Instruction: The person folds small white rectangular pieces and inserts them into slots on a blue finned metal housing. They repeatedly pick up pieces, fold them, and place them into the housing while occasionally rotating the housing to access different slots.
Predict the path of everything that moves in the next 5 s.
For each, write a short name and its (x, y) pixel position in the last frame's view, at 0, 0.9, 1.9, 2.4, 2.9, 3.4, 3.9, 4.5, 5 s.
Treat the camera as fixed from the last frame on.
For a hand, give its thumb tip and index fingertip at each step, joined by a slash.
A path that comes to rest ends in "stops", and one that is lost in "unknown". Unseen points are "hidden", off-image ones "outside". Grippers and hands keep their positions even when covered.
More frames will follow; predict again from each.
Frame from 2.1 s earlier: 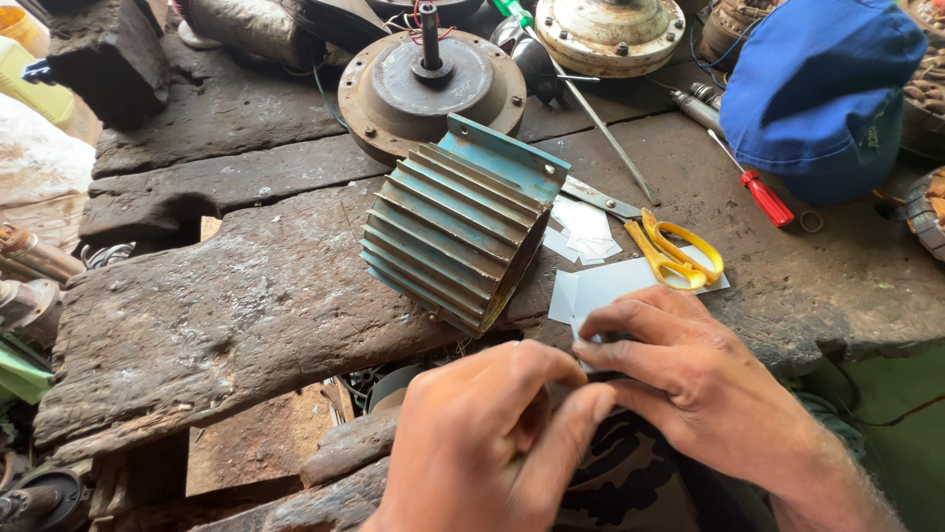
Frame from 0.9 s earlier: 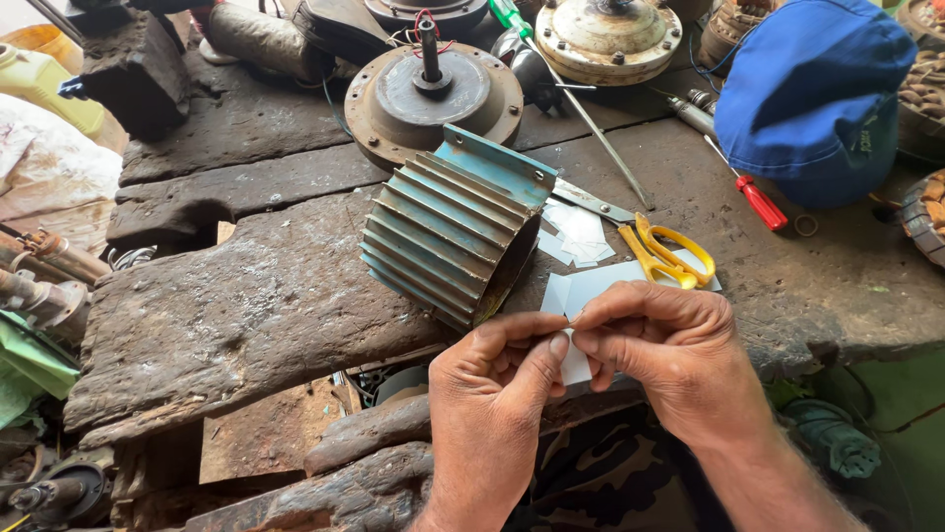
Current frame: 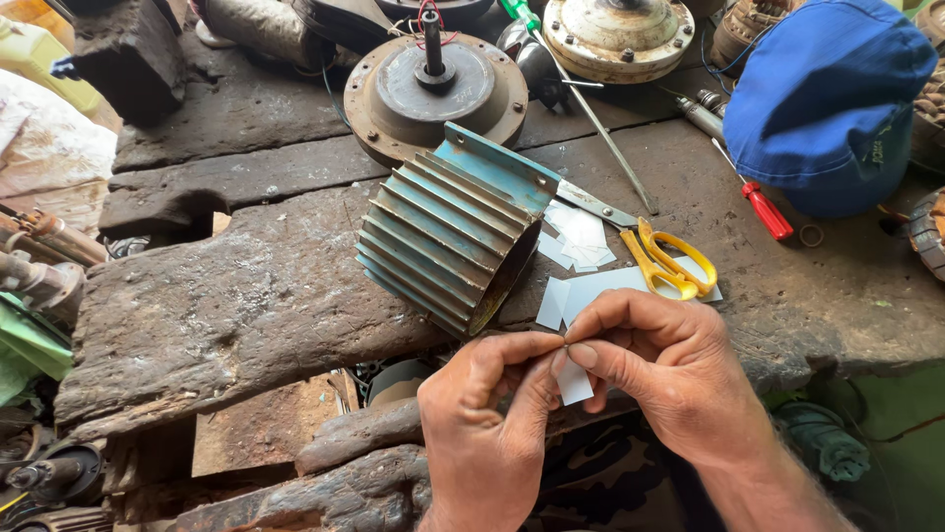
small white rectangular piece: (571, 377) (577, 380) (577, 372) (568, 361) (577, 377) (578, 387) (584, 389) (589, 359) (587, 380)
left hand: (562, 360)/(553, 344) (571, 352)/(556, 345) (572, 363)/(558, 358) (555, 359)/(546, 330) (564, 367)/(561, 343) (568, 371)/(567, 352) (568, 374)/(571, 357) (581, 370)/(564, 356) (577, 370)/(570, 351)
right hand: (583, 353)/(574, 334) (586, 366)/(582, 361) (584, 378)/(584, 367) (583, 386)/(580, 365) (590, 373)/(588, 341) (594, 379)/(591, 366) (601, 374)/(589, 350) (599, 375)/(602, 356) (601, 375)/(596, 351)

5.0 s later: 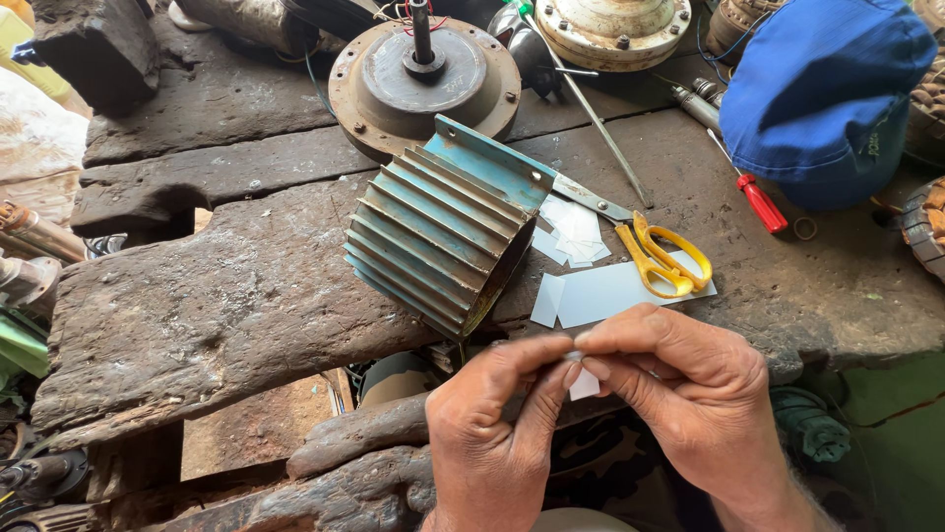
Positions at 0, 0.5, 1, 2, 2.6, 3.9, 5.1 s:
small white rectangular piece: (582, 377) (584, 386) (584, 386) (589, 364) hidden (517, 284) hidden
left hand: (572, 367)/(565, 348) (571, 374)/(565, 363) (583, 380)/(569, 373) (568, 376)/(562, 337) (587, 397)/(579, 373) (492, 304)/(338, 174) (496, 307)/(366, 133)
right hand: (596, 370)/(590, 347) (591, 372)/(594, 365) (587, 372)/(583, 364) (599, 355)/(585, 337) (591, 376)/(583, 361) (526, 310)/(518, 274) (479, 292)/(487, 259)

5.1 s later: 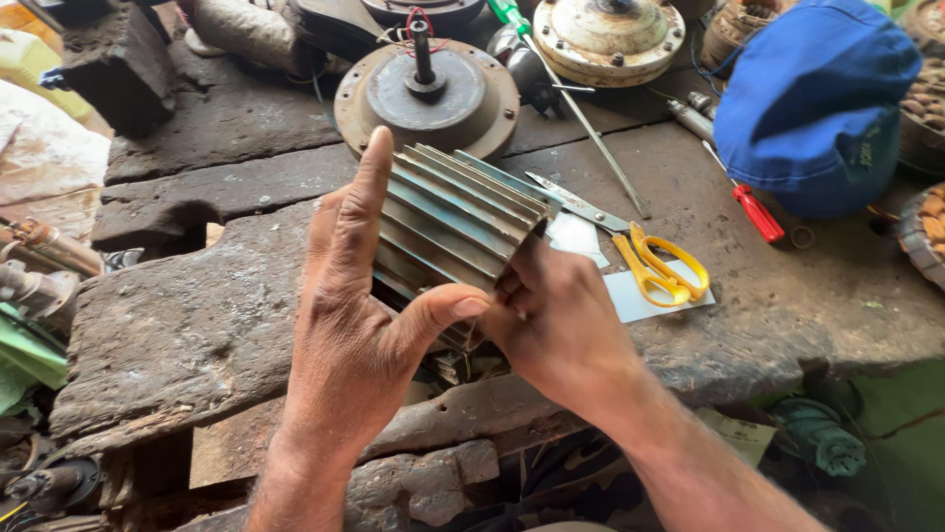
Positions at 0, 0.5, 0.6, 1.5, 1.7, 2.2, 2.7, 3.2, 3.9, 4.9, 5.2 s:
blue finned metal motor housing: (450, 233) (443, 233) (441, 233) (442, 235) (442, 234) (441, 234) (444, 232) (477, 245) (459, 246) (497, 247) (496, 249)
left hand: (495, 315)/(370, 150) (490, 313)/(387, 170) (489, 321)/(367, 152) (492, 314)/(381, 173) (490, 313)/(382, 171) (488, 310)/(369, 172) (502, 298)/(366, 173) (429, 268)/(401, 266) (448, 298)/(371, 167) (471, 191)/(483, 218) (468, 190)/(483, 205)
right hand: (480, 302)/(488, 270) (495, 295)/(497, 282) (492, 304)/(497, 276) (492, 296)/(491, 288) (490, 305)/(494, 298) (484, 307)/(490, 303) (489, 310)/(489, 293) (562, 208)/(535, 197) (522, 195)/(511, 159) (616, 222)/(554, 169) (616, 222)/(551, 173)

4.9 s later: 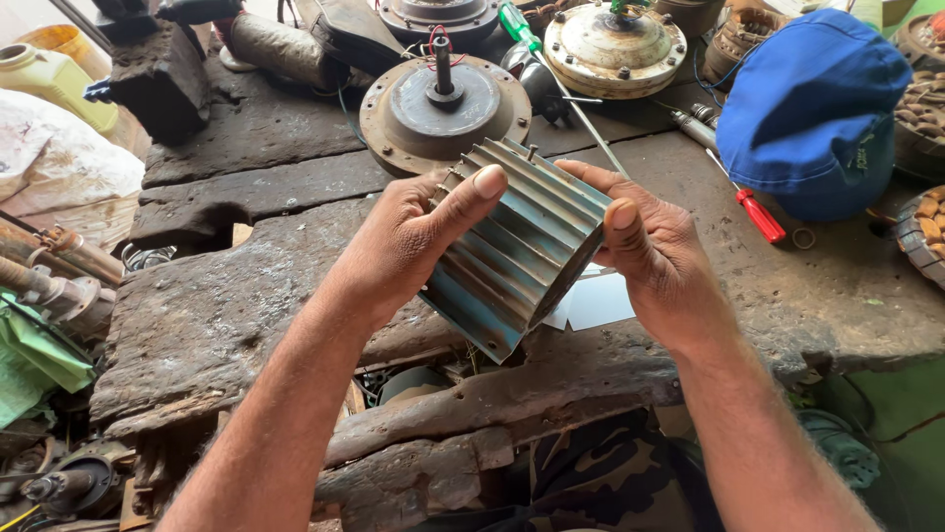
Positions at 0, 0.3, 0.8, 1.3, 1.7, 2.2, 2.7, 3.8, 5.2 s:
left hand: (487, 191)/(496, 220) (484, 188)/(496, 207) (484, 183)/(497, 197) (479, 184)/(490, 187) (472, 187)/(491, 183) (481, 179)/(489, 182) (486, 174)/(495, 211) (484, 175)/(496, 208) (475, 188)/(491, 222)
right hand: (624, 218)/(563, 173) (624, 218)/(561, 176) (622, 217)/(560, 178) (620, 218)/(558, 178) (619, 219)/(557, 179) (621, 219)/(556, 179) (623, 216)/(558, 178) (624, 218)/(563, 181) (552, 265)/(562, 236)

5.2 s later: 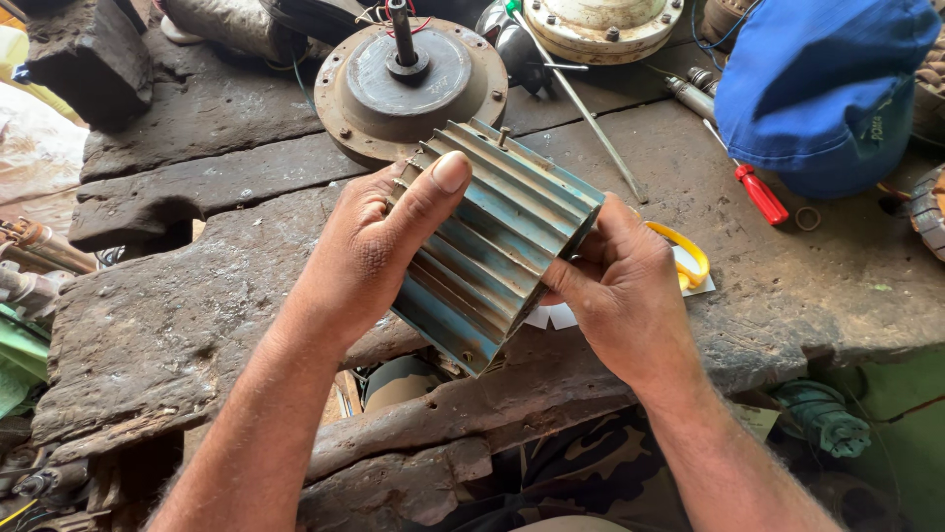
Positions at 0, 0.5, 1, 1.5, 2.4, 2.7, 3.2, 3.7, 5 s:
blue finned metal motor housing: (490, 244) (477, 251) (479, 248) (482, 245) (486, 246) (487, 244) (493, 232) (498, 229) (504, 225)
left hand: (443, 177)/(469, 210) (441, 211)/(459, 203) (448, 201)/(462, 202) (454, 214)/(470, 198) (444, 221)/(452, 208) (399, 162)/(433, 180) (435, 244)/(468, 201) (452, 236)/(471, 167) (449, 227)/(471, 174)
right hand: (536, 254)/(547, 222) (541, 249)/(532, 209) (540, 246)/(534, 209) (542, 247)/(536, 213) (544, 254)/(537, 218) (545, 246)/(539, 218) (550, 248)/(542, 215) stops

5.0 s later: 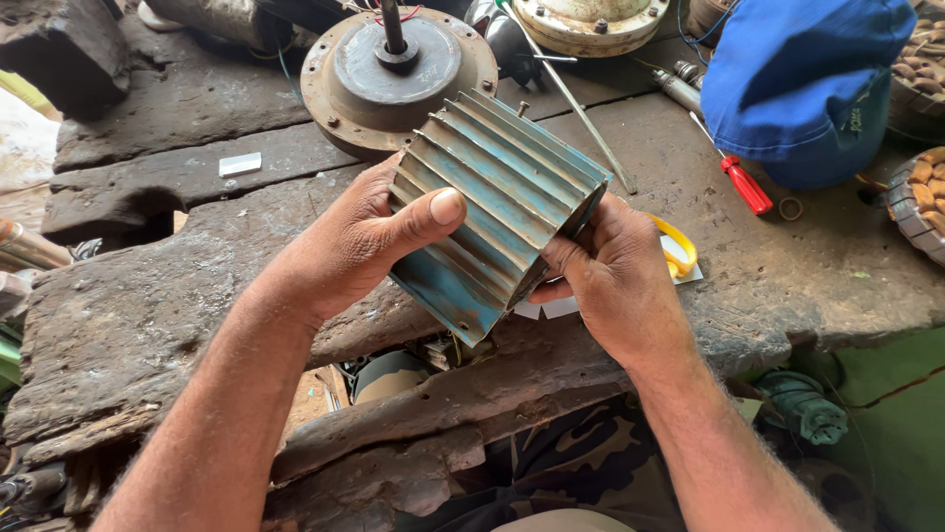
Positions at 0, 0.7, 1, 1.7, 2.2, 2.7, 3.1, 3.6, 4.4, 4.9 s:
blue finned metal motor housing: (495, 216) (494, 214) (483, 221) (424, 219) (398, 229) stops
small white rectangular piece: (527, 310) (527, 310) (527, 310) (527, 310) (527, 310) (510, 352) (541, 341) (535, 359) (543, 387) (549, 391)
left hand: (441, 215)/(461, 165) (449, 211)/(459, 148) (433, 228)/(456, 160) (357, 260)/(378, 176) (341, 291)/(334, 199) (410, 281)/(375, 255) (540, 336)/(535, 315) (532, 336)/(534, 320) (539, 366)/(536, 356) (540, 372)/(543, 360)
right hand: (544, 237)/(536, 203) (543, 237)/(538, 203) (546, 231)/(535, 211) (511, 222)/(483, 175) (545, 321)/(544, 292) (539, 375)/(534, 356) (565, 336)/(552, 303) (557, 347)/(550, 326) (564, 366)/(555, 349) (570, 368)/(556, 355)

